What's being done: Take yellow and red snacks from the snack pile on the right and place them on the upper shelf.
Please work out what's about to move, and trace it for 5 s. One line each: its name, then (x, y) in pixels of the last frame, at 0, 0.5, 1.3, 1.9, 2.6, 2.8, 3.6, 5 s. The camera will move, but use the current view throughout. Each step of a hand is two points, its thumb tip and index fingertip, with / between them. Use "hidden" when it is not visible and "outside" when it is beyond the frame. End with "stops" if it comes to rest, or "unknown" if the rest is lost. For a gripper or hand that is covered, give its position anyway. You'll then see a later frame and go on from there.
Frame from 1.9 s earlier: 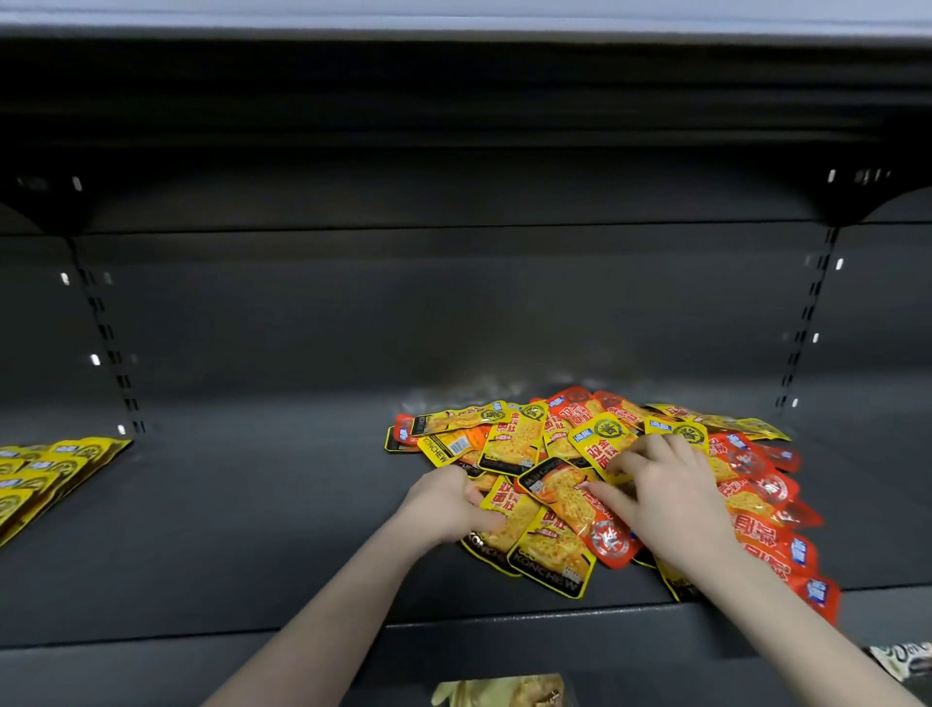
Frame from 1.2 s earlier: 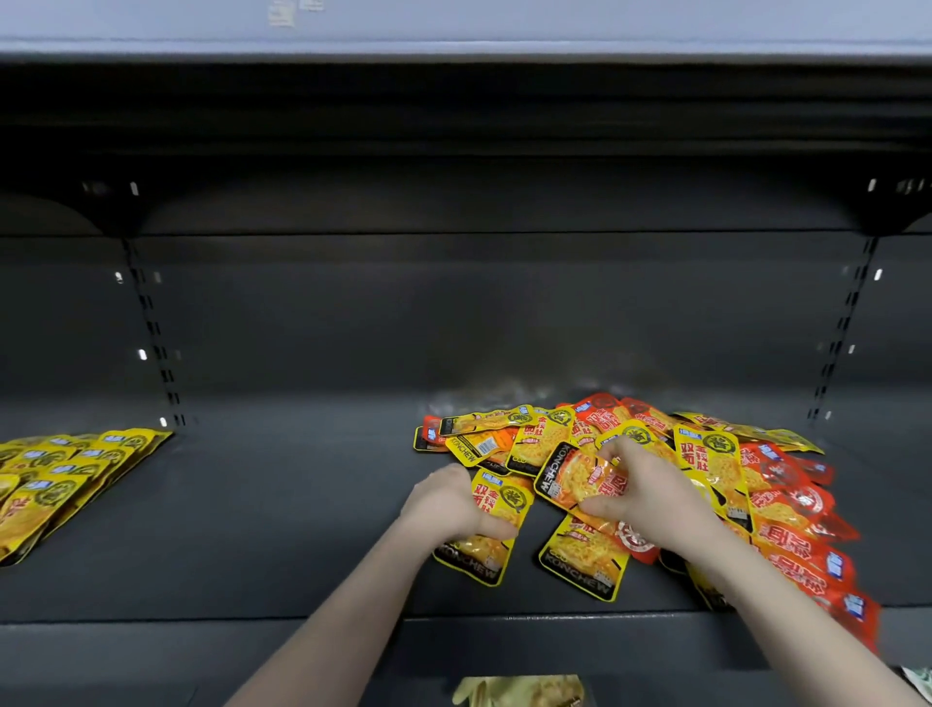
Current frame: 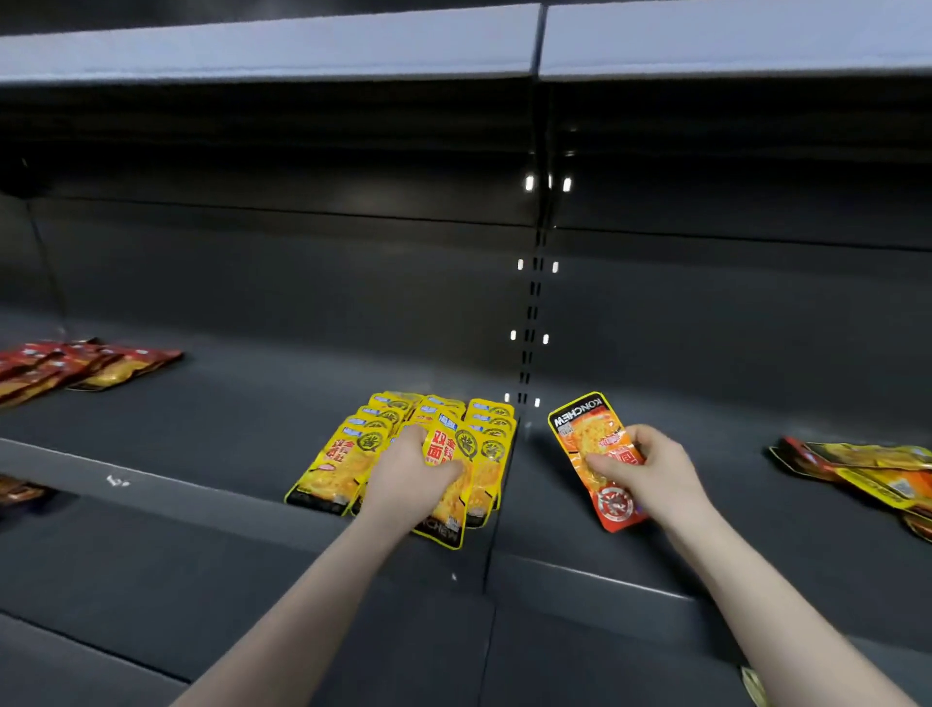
yellow snack packet: (446, 484) (465, 482) (476, 494) (475, 480) stops
red snack packet: (601, 461) (597, 466) (609, 465) (588, 444) (254, 389) (171, 390) (95, 363) (112, 388)
left hand: (457, 450)/(428, 429) (479, 452)/(447, 431) (489, 466)/(444, 446) (428, 467)/(397, 451) (98, 390)/(91, 374) (34, 386)/(31, 370) (35, 345)/(41, 336) (39, 379)/(32, 364)
right hand: (584, 460)/(600, 455) (579, 463)/(595, 457) (591, 460)/(605, 453) (574, 444)/(585, 429) (234, 390)/(250, 378) (152, 390)/(172, 380) (88, 369)/(111, 346) (119, 366)/(138, 348)

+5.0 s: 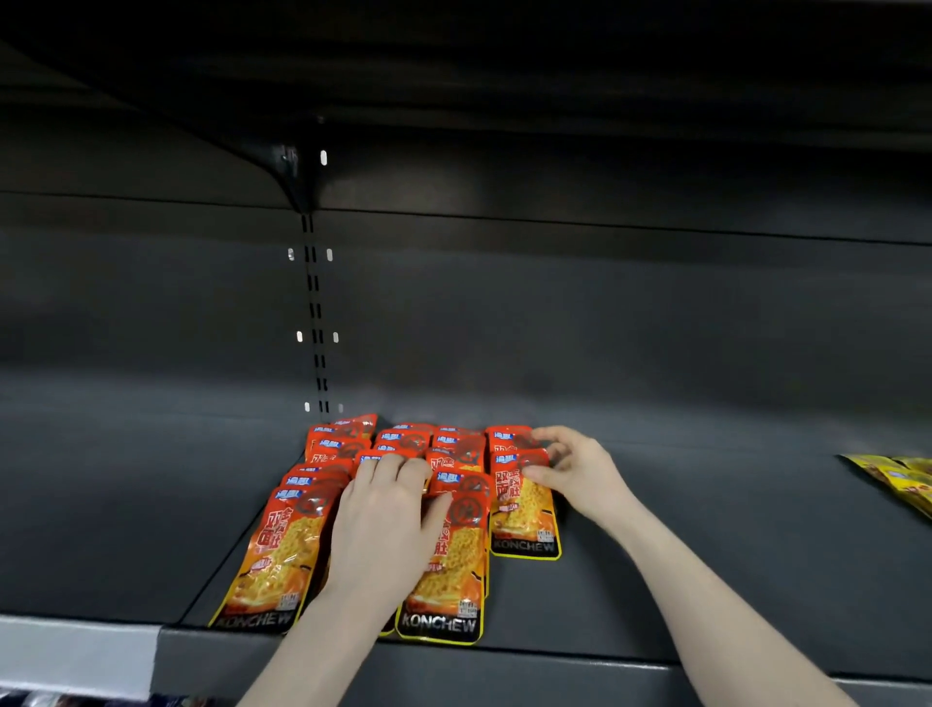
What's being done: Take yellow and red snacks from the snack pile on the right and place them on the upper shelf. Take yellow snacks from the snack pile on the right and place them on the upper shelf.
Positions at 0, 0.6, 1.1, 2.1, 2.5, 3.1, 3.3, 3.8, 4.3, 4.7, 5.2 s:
left hand: (443, 510)/(427, 489) (452, 468)/(440, 445) (535, 477)/(515, 451) outside outside outside outside outside outside outside outside
right hand: (524, 468)/(526, 437) (544, 455)/(540, 434) (672, 510)/(667, 486) outside outside outside outside outside outside outside outside

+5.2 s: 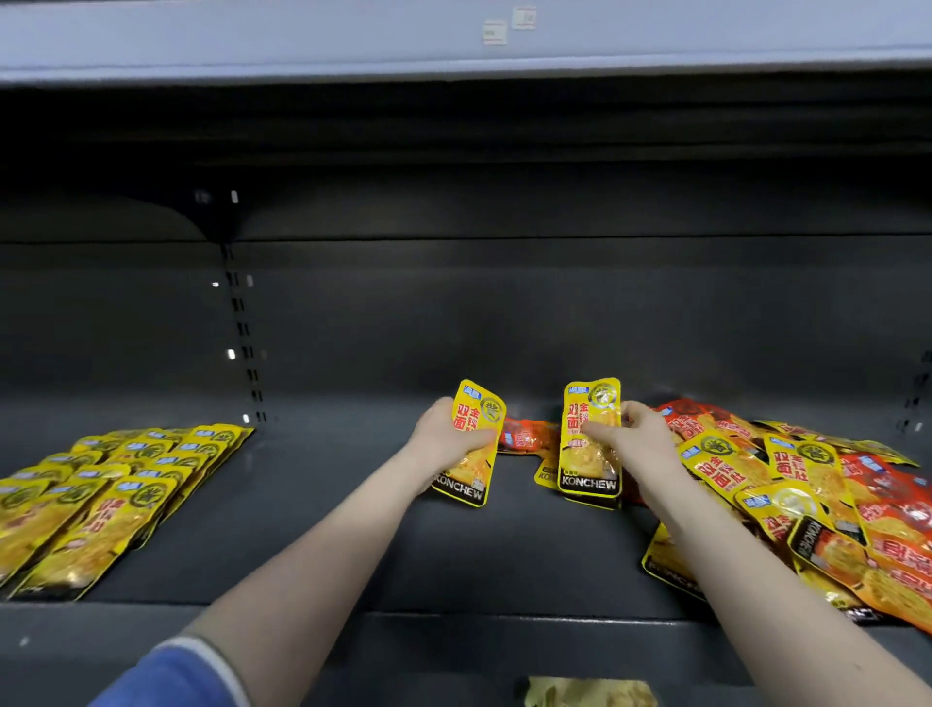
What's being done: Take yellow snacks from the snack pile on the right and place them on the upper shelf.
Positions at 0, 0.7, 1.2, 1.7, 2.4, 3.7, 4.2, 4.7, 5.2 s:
yellow snack packet: (470, 443) (136, 426) (59, 418) (105, 420) (137, 422) (253, 477) (265, 483) (254, 464) (256, 453)
yellow snack packet: (590, 440) (293, 464) (200, 460) (274, 453) (286, 458) (286, 436) stops
left hand: (489, 433)/(469, 419) (137, 413)/(127, 403) (63, 405)/(66, 401) (111, 402)/(114, 401) (140, 398)/(124, 404) (248, 456)/(236, 441) (267, 453)/(251, 448) (270, 465)/(243, 457) (268, 459)/(250, 451)
right hand: (576, 424)/(588, 417) (280, 454)/(288, 446) (197, 444)/(203, 437) (268, 445)/(269, 443) (274, 440)/(301, 440) (397, 452)/(397, 452) (391, 454)/(394, 456) (390, 458)/(391, 461) (389, 458)/(390, 464)

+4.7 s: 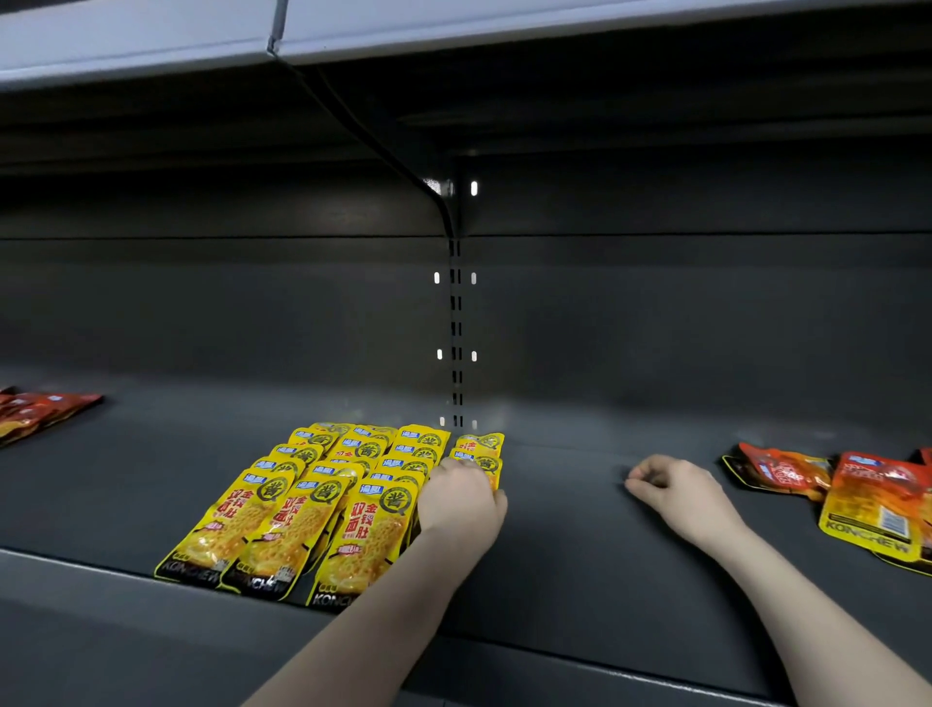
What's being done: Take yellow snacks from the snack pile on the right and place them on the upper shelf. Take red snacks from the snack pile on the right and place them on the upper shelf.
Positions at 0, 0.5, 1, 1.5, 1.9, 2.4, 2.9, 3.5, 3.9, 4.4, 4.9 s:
red snack packet: (781, 469) (781, 469) (781, 469) (781, 469) (781, 469) (793, 475) (797, 482) (756, 469) (730, 460) (687, 465) (586, 472)
red snack packet: (875, 503) (875, 503) (875, 503) (875, 503) (875, 503) (875, 503) (875, 503) (868, 507) (871, 500) (866, 490) (758, 481)
left hand: (497, 479)/(460, 466) (490, 471)/(462, 459) (518, 456)/(488, 433) (647, 469)/(612, 440) (779, 474)/(730, 448) (797, 464)/(755, 463) (807, 498)/(773, 473) (750, 483)/(730, 457) (720, 461)/(710, 448) (672, 431)/(675, 428) (590, 463)/(580, 443)
right hand: (625, 483)/(628, 487) (625, 483)/(628, 491) (675, 487)/(675, 495) (889, 535)/(887, 533) outside outside outside (833, 490)/(904, 479) (854, 495)/(885, 482) (823, 475)/(832, 479) (712, 464)/(718, 463)

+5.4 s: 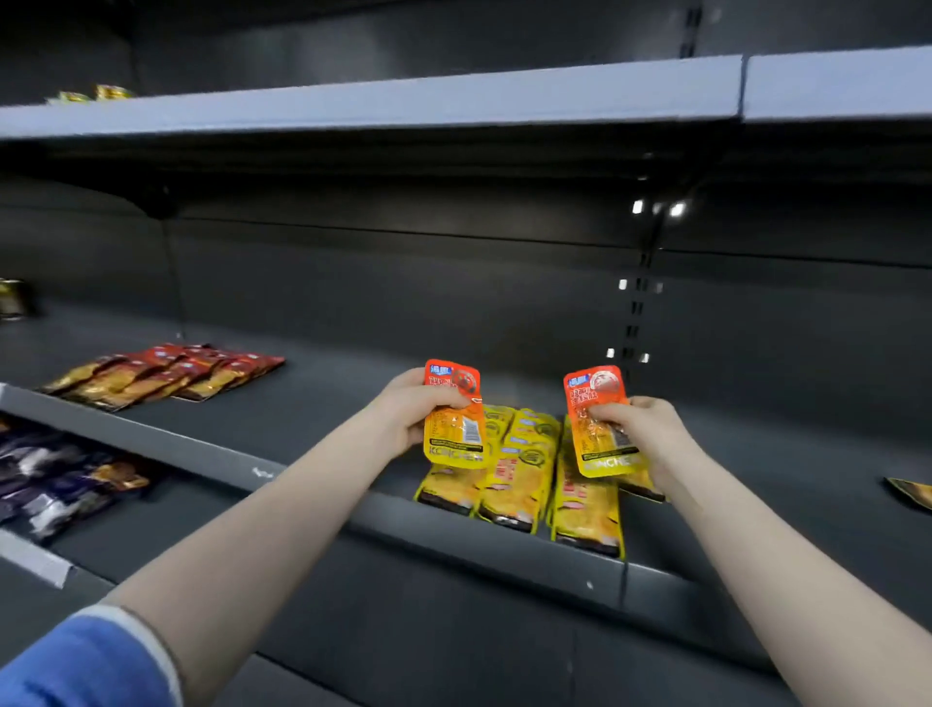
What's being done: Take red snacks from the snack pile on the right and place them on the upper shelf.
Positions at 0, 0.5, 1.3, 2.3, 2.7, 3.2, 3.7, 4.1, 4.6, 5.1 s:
red snack packet: (454, 413) (290, 381) (157, 327) (169, 337) (173, 345) (176, 345) (188, 348) (184, 372) (198, 403) (208, 412)
red snack packet: (601, 421) (384, 376) (189, 356) (159, 379) (155, 381) (144, 383) stops
left hand: (464, 406)/(464, 388) (292, 370)/(293, 359) (157, 319)/(161, 312) (160, 327)/(170, 322) (158, 336)/(173, 331) (158, 342)/(172, 332) (197, 322)/(178, 338) (193, 319)/(171, 349) (205, 374)/(198, 360) (216, 382)/(203, 362)
right hand: (577, 410)/(587, 410) (381, 373)/(393, 372) (230, 367)/(239, 371) (210, 394)/(245, 387) (215, 395)/(245, 388) (280, 381)/(294, 378) (319, 399)/(326, 397) (319, 403)/(324, 399) (312, 402)/(314, 397) (303, 404)/(308, 401)

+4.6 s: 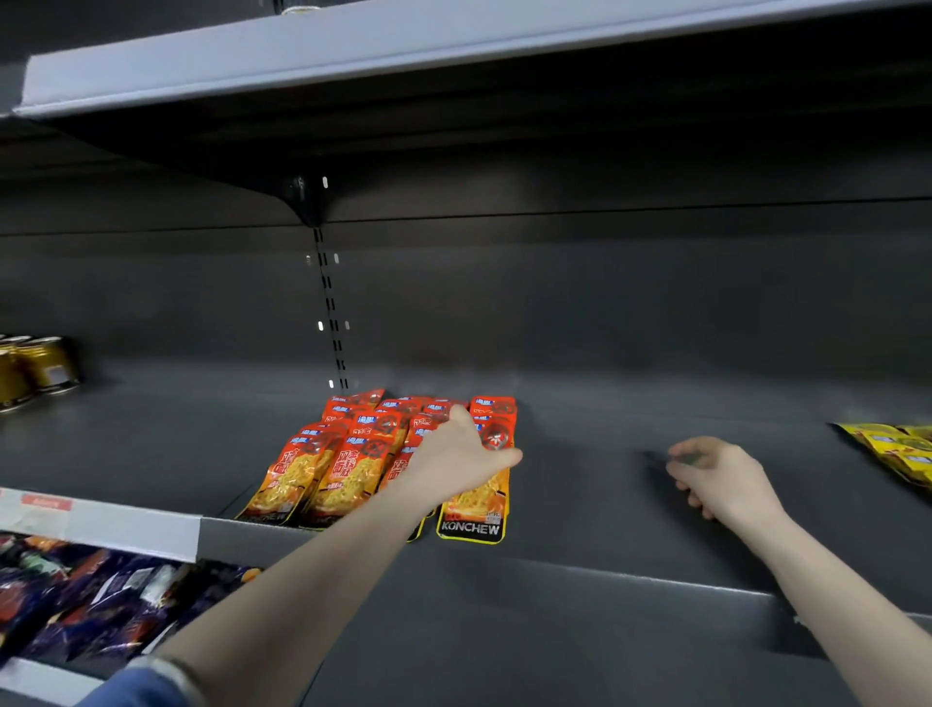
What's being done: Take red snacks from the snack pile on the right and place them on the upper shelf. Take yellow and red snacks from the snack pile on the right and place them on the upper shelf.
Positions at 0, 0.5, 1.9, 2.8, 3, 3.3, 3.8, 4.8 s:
left hand: (517, 450)/(470, 427) (518, 457)/(464, 427) (513, 473)/(472, 438) (520, 509)/(479, 482) (550, 457)/(520, 435) (700, 465)/(665, 441) outside outside
right hand: (673, 465)/(667, 457) (664, 471)/(657, 463) (667, 474)/(655, 480) (669, 477)/(667, 478) (698, 482)/(697, 478) (918, 478)/(914, 461) outside outside

